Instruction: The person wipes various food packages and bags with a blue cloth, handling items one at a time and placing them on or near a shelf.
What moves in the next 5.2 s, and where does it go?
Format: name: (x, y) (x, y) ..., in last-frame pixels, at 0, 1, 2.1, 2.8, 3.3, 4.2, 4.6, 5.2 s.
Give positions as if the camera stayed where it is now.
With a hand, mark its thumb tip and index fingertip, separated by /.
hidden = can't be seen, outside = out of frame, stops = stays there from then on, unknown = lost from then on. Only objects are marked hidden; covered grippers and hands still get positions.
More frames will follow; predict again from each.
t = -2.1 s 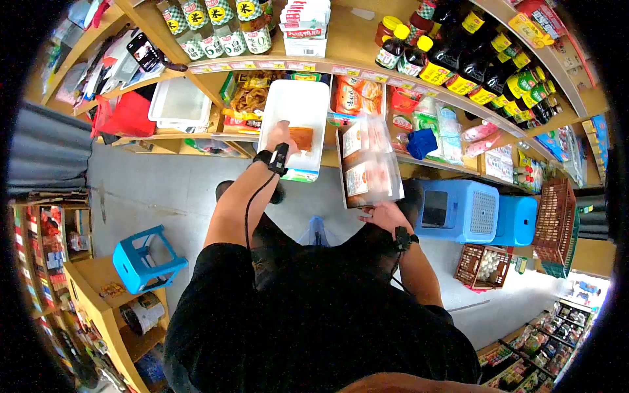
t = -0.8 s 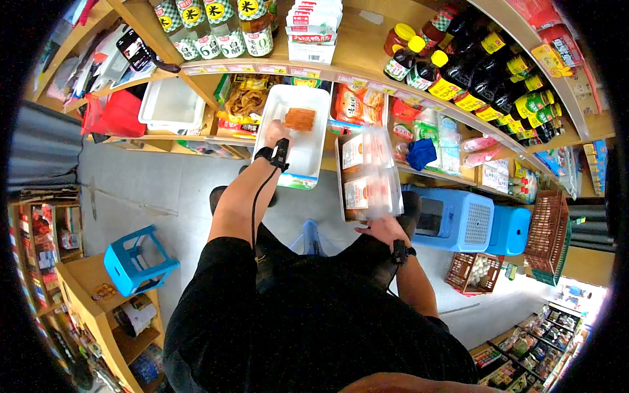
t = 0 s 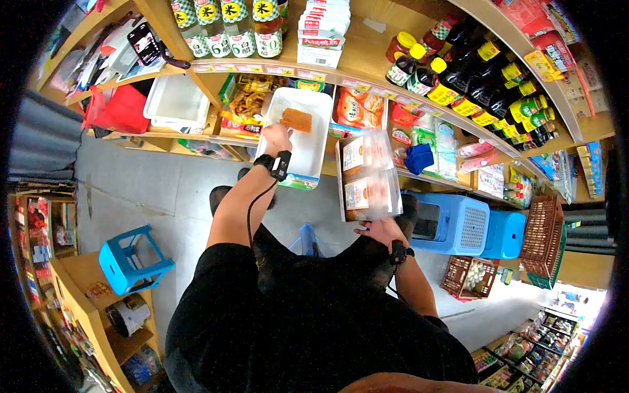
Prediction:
clear packet of orange snack sticks: (296, 120) (310, 183) (312, 199) (312, 199) (312, 198) (333, 210) (347, 199) (359, 184)
left hand: (280, 120)/(281, 120) (292, 167)/(299, 167) (280, 167)/(346, 154) unknown

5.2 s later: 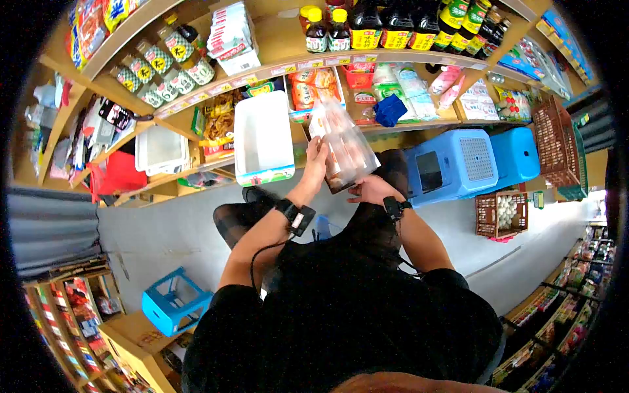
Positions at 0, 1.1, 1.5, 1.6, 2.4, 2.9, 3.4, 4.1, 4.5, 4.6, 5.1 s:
cardboard display box of clear snack packets: (345, 149) (348, 151) (348, 162) (347, 156) (293, 67) (284, 44) (278, 40) (273, 22) stops
left hand: (323, 140)/(322, 134) (327, 139)/(326, 132) (289, 152)/(304, 149) (279, 155)/(295, 154) (262, 190)/(267, 185) (259, 194)/(265, 192) (251, 205)/(250, 203) (235, 201)/(230, 200) stops
right hand: (357, 178)/(350, 174) (355, 181)/(353, 179) (370, 193)/(364, 189) (373, 193)/(362, 187) (317, 101)/(306, 105) (300, 62)/(291, 73) (289, 82)/(297, 65) (278, 48)/(291, 39) (276, 47)/(288, 39) (277, 47)/(288, 39) (284, 50)/(292, 41)

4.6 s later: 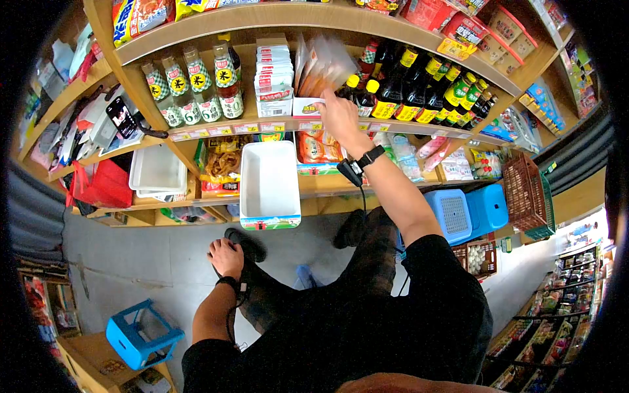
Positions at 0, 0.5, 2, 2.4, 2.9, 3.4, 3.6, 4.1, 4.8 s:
display box of red-and-white packets: (274, 79) (274, 79) (274, 79) (274, 79) (269, 78) (271, 86) (271, 86) (272, 86) (285, 135)
red-and-white hotpot food packet: (275, 94) (275, 94) (276, 93) (275, 91) (268, 79) (274, 94) (273, 94) (273, 94) (310, 169)
right hand: (316, 102)/(327, 97) (320, 106)/(328, 100) (285, 108)/(290, 98) (278, 107)/(284, 97) (275, 91)/(280, 87) (278, 114)/(287, 104) (282, 112)/(293, 110) (284, 98)/(273, 106) (313, 155)/(296, 156)

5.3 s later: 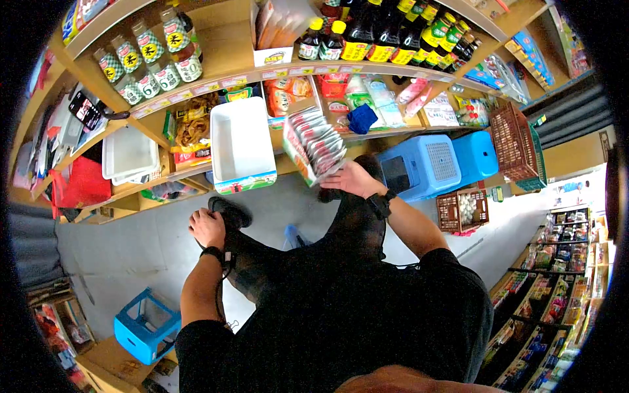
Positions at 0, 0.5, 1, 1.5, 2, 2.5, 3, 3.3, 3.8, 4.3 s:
display box of red-and-white packets: (313, 145) (346, 114) (338, 116) (340, 118) (339, 119) (335, 112) (294, 107) (293, 103) stops
red-and-white hotpot food packet: (329, 169) (342, 134) (337, 137) (340, 138) (339, 140) (339, 137) (298, 128) (295, 121) stops
left hand: (213, 212)/(208, 213) (215, 210)/(209, 211) (219, 206)/(213, 207) (219, 204)/(214, 205) (223, 200)/(217, 200) (223, 200)/(217, 200) (220, 201)/(214, 201) stops
right hand: (340, 157)/(326, 156) (353, 136)/(344, 135) (346, 138)/(338, 137) (347, 138)/(342, 141) (347, 140)/(341, 141) (346, 134)/(334, 134) (310, 127)/(304, 129) (307, 120)/(301, 121) (307, 122)/(301, 122) (306, 126)/(301, 128)

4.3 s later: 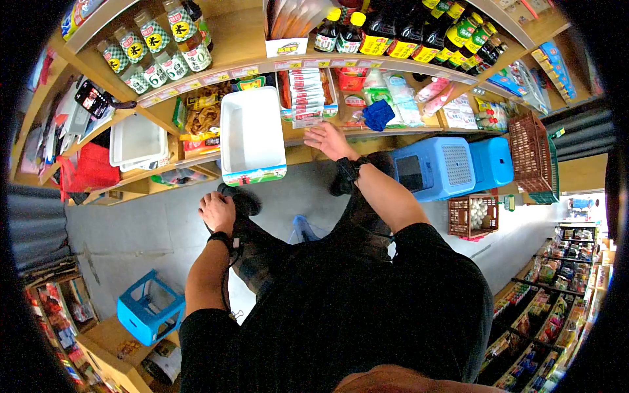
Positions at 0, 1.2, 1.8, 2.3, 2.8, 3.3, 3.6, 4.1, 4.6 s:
red-and-white hotpot food packet: (308, 111) (308, 111) (308, 111) (308, 111) (308, 113) (306, 111) (303, 111) (299, 138) (282, 179)
blue cloth: (377, 115) (379, 125) (357, 165) (353, 161) (357, 160) (357, 161) (356, 164) (353, 163) (347, 173)
left hand: (226, 195)/(220, 195) (224, 196)/(218, 195) (225, 197)/(221, 196) (301, 131)/(299, 121) (308, 116)/(309, 113) (300, 106)/(298, 104) (296, 105)/(291, 103) (285, 124)/(274, 111) (254, 172)/(267, 161)
right hand: (321, 120)/(316, 121) (382, 117)/(378, 115) (362, 154)/(356, 149) (357, 149)/(353, 145) (365, 149)/(361, 144) (367, 149)/(361, 144) (366, 151)/(358, 146) (357, 158)/(353, 148) (350, 171)/(345, 161)

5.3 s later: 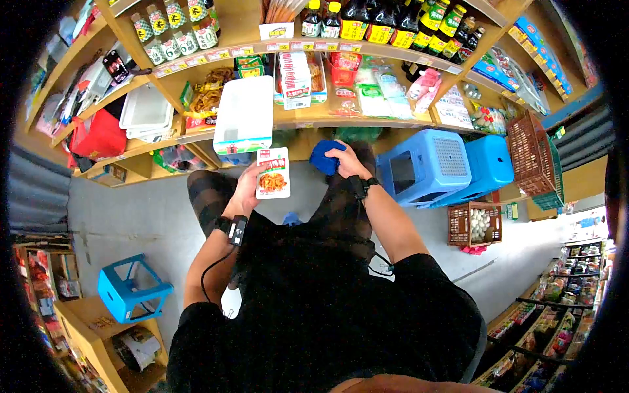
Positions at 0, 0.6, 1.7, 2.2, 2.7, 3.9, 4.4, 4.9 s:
red-and-white hotpot food packet: (272, 173) (268, 203) (280, 186) (282, 178) (293, 162) (302, 172) (304, 175) (303, 181)
blue cloth: (326, 157) (318, 145) (319, 142) (311, 141) (332, 144) (293, 142) (291, 161) (304, 161)
left hand: (266, 162)/(274, 156) (257, 183)/(265, 182) (276, 169)/(282, 166) (276, 161)/(282, 159) (277, 149)/(284, 143) (289, 166)/(295, 152) (290, 172)/(297, 154) (289, 180)/(299, 162)
right hand: (328, 151)/(325, 140) (317, 139)/(312, 135) (317, 135)/(312, 133) (308, 132)/(305, 131) (333, 138)/(331, 133) (294, 154)/(291, 138) (294, 171)/(288, 155) (306, 173)/(301, 155)

